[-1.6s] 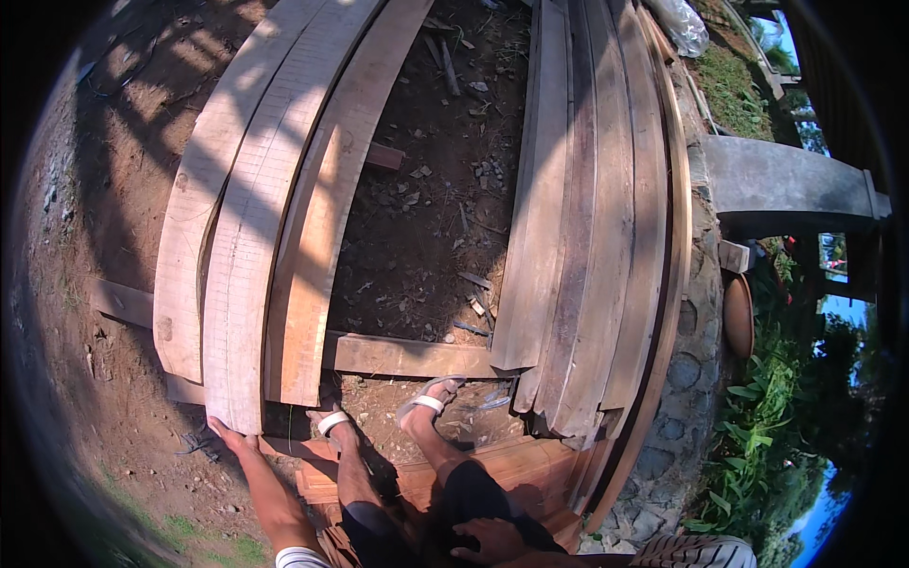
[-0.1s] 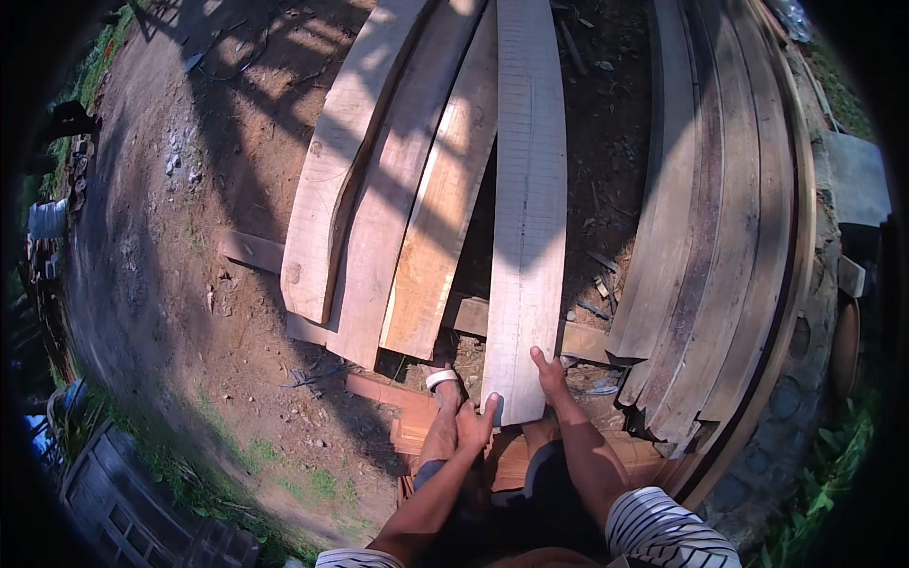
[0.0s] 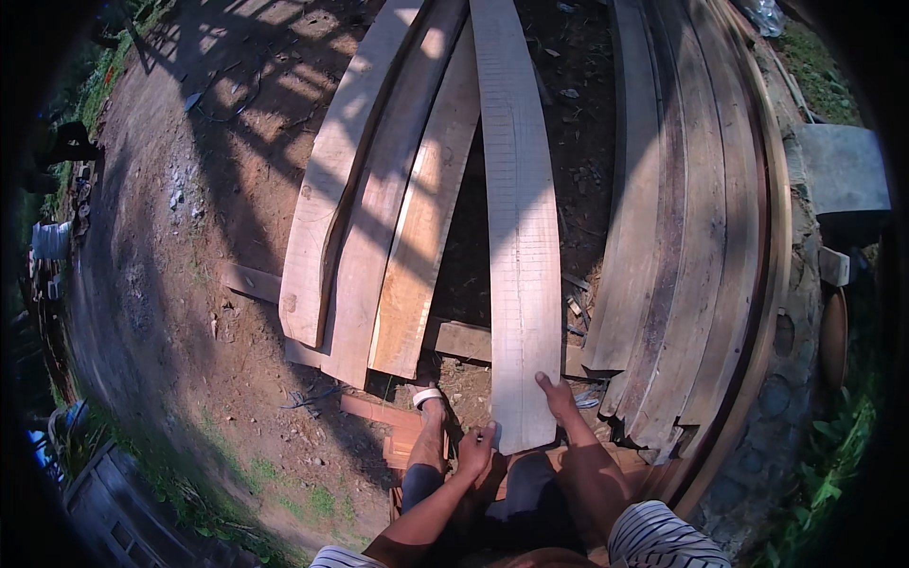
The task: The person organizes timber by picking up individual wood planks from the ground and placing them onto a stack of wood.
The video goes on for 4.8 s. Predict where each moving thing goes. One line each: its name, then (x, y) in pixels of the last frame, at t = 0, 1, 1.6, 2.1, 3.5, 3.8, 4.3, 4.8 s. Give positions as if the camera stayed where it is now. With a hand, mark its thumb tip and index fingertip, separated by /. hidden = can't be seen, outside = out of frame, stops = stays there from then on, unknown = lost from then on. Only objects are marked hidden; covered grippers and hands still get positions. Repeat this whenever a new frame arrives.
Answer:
pale saw-marked plank with a center line: (518, 177) (606, 44) (573, 11) outside (686, 112) (709, 114) (724, 92) (685, 100)
left hand: (490, 420)/(488, 433) (606, 92)/(624, 126) (624, 77)/(602, 119) (659, 3)/(679, 48) (646, 57)/(632, 86) (691, 68)/(670, 87) (703, 64)/(679, 76) (668, 61)/(652, 71)
right hand: (536, 373)/(538, 370) (769, 424)/(768, 396) (809, 324)/(794, 305) (826, 288)/(808, 280) (781, 483)/(747, 501) (786, 460)/(746, 493) (827, 373)/(797, 421) (736, 334)/(714, 366)

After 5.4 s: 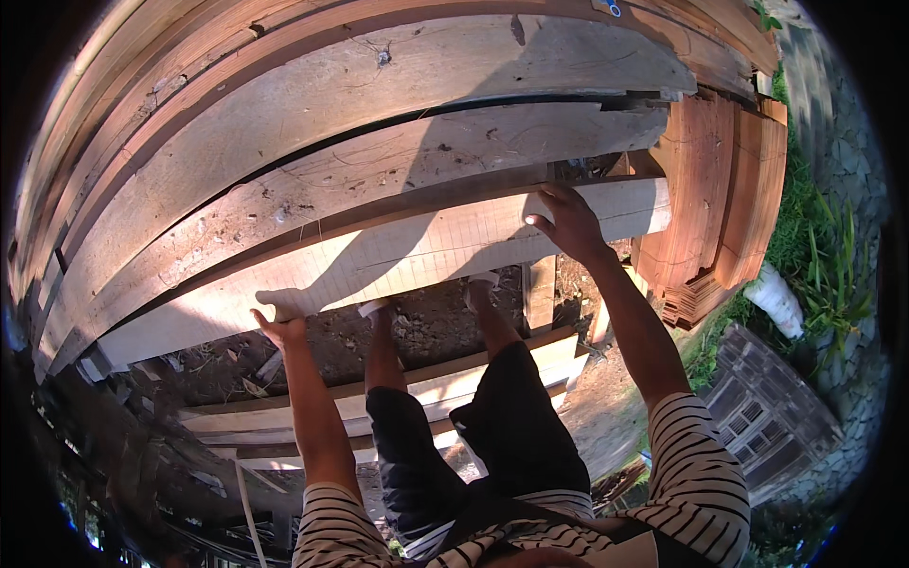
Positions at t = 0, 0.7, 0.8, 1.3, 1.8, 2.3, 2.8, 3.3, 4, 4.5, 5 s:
pale saw-marked plank with a center line: (355, 266) (367, 270) (357, 273) (317, 268) (239, 263) stops
yellowish wood plank: (348, 405) (348, 405) (348, 405) (348, 405) (348, 405) (348, 405) (348, 405) (348, 405) (348, 405) (406, 317) (401, 371)
left hand: (250, 312)/(272, 290) (286, 300)/(262, 292) (264, 302)/(248, 297) (247, 290)/(271, 273) (285, 311)/(287, 313) (496, 432)/(503, 419) (594, 413)/(592, 403) (652, 415)/(650, 402) (674, 376)/(654, 373) (669, 361)/(650, 364) (656, 376)/(649, 370)
right hand: (534, 225)/(543, 200) (570, 240)/(547, 211) (561, 241)/(538, 213) (504, 216)/(502, 216) (470, 261)/(478, 243) (525, 328)/(514, 300) (556, 330)/(551, 315) (645, 407)/(627, 396) (567, 385)/(561, 368) (512, 337)/(516, 306) (536, 393)/(537, 363)

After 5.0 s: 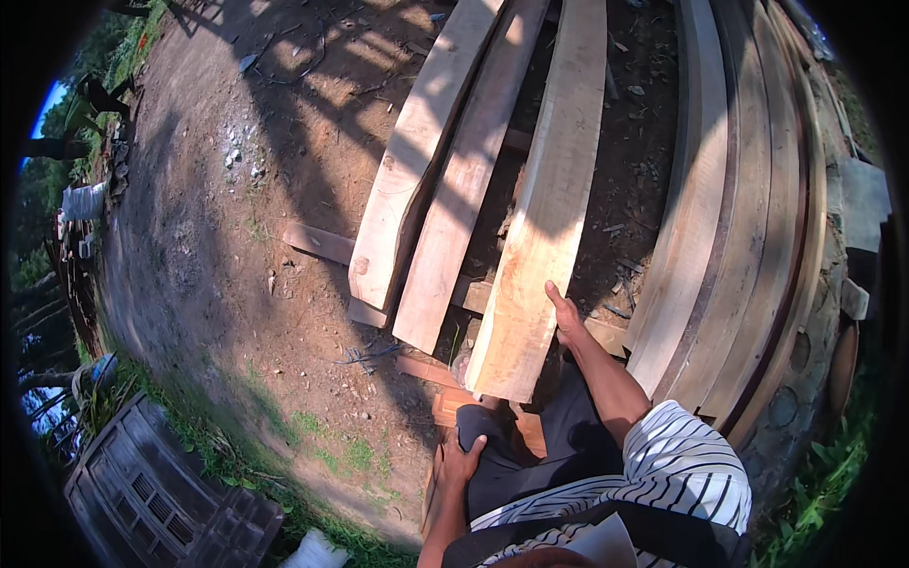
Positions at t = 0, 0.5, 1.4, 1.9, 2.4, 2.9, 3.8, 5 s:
yellowish wood plank: (565, 149) (696, 95) (713, 45) (685, 29) (726, 106) (760, 172) (750, 167) (644, 164)
left hand: (485, 439)/(455, 428) (541, 299)/(528, 311) (703, 2)/(721, 38) (705, 16)/(707, 35) (750, 89)/(749, 114) (794, 170)/(774, 183) (774, 199)/(756, 211) (726, 217)/(697, 211)
right hand: (550, 283)/(540, 290) (776, 309)/(741, 308) (840, 302)/(820, 329) (828, 264)/(811, 285) (778, 422)/(757, 431) (731, 486)/(711, 491) (723, 436)/(706, 445) (694, 386)/(688, 393)

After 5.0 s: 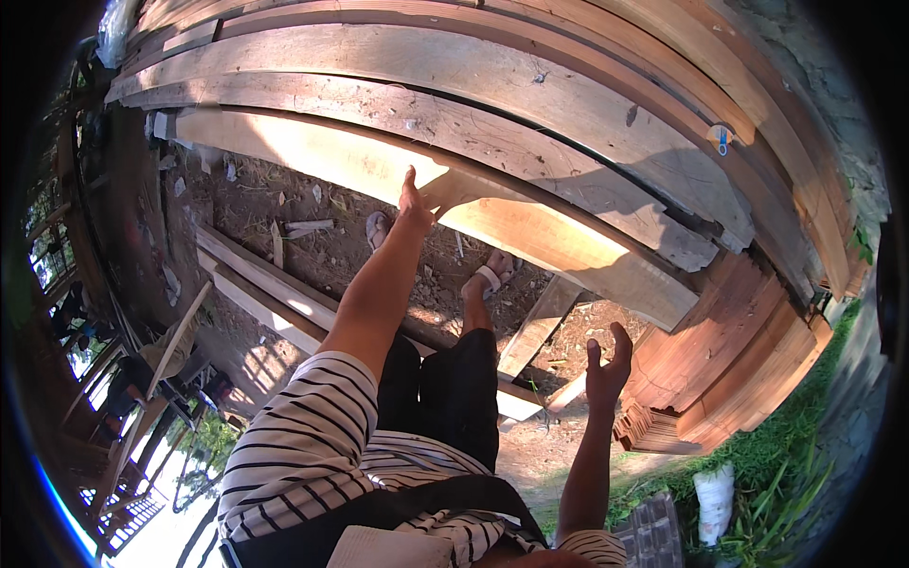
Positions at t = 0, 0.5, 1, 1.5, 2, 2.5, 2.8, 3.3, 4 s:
yellowish wood plank: (405, 175) (247, 144) stops
left hand: (411, 164)/(422, 185) (388, 244)/(394, 232) (224, 369)/(239, 367) (384, 407)/(396, 403) (231, 542)/(232, 531) unknown
right hand: (592, 341)/(615, 325) (518, 351)/(520, 345) (304, 199)/(312, 194) (313, 227)/(326, 221) (304, 258)/(317, 245) (373, 328)/(384, 316) (367, 345)/(376, 329) (337, 356)/(341, 337) (340, 335)/(345, 322)

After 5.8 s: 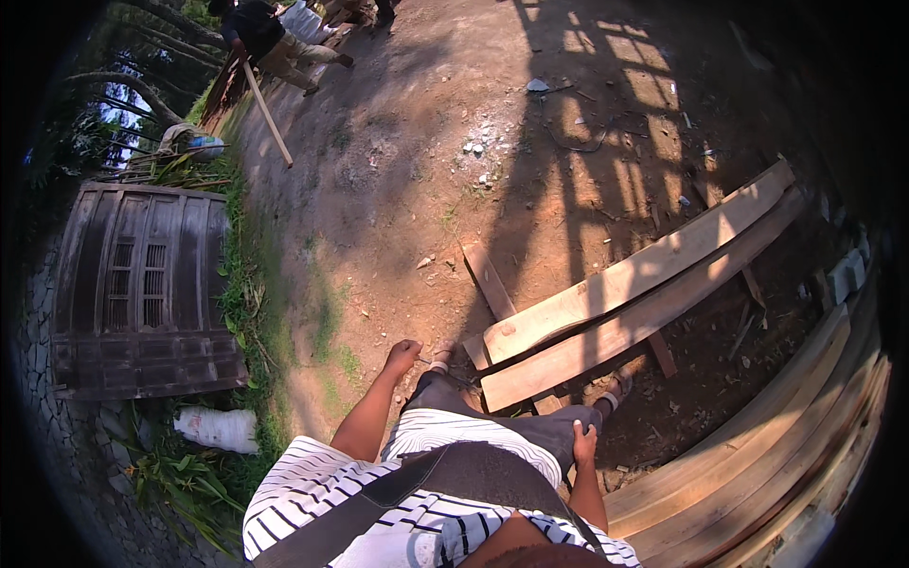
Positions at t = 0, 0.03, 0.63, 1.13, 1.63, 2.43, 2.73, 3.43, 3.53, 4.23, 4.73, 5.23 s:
wavy-edged plank with knots: (660, 260) (660, 260) (625, 288) (646, 278) (639, 291) (736, 342) (744, 368) (777, 344) (788, 343) (760, 411) (749, 447) (695, 442)
left hand: (420, 343)/(420, 348) (427, 334)/(426, 338) (500, 338)/(490, 312) (514, 340)/(505, 321) (513, 357)/(507, 338) (604, 500)/(585, 495) (682, 476)/(645, 494) (785, 318)/(776, 345) (793, 316)/(787, 342) (802, 387)/(784, 399) (789, 467)/(771, 466) (742, 469)/(727, 474)
right hand: (573, 423)/(590, 425) (566, 423)/(584, 427) (504, 459)/(548, 461) (517, 453)/(554, 457) (558, 364)/(551, 366) (645, 498)/(632, 489) (688, 523)/(671, 511) (746, 547)/(723, 557) (758, 546)/(731, 561) outside outside (608, 566)/(593, 564)

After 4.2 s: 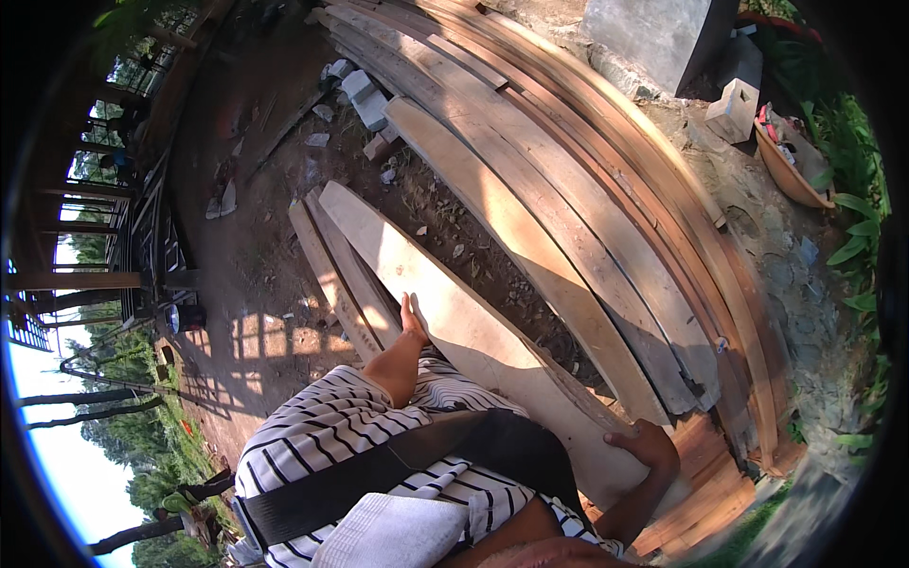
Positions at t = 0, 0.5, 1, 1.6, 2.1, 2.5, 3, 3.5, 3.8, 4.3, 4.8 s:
wavy-edged plank with knots: (447, 305) (496, 285) (524, 315) (486, 192) stops
smooth pinkish-brown plank: (355, 277) (355, 277) (355, 277) (355, 277) (355, 277) (355, 277) (355, 277) (355, 277) (355, 277) (355, 277) (442, 384)
left hand: (394, 292)/(421, 291) (480, 261)/(497, 270) (525, 278)/(536, 292) (557, 277)/(549, 286) (471, 322)/(469, 319) (359, 381)/(367, 380) (553, 482)/(561, 481) (500, 507)/(504, 499) (514, 512)/(519, 509) (495, 505)/(503, 503) (497, 498)/(508, 484)
right hand: (605, 441)/(631, 433) (635, 467)/(641, 470) (632, 425)/(642, 423) (582, 398)/(592, 395) (557, 377)/(560, 379) (502, 295)/(506, 292) (518, 366)/(524, 359) (503, 412)/(513, 398) (483, 465)/(488, 449) (467, 447)/(480, 441) (458, 422)/(468, 421)

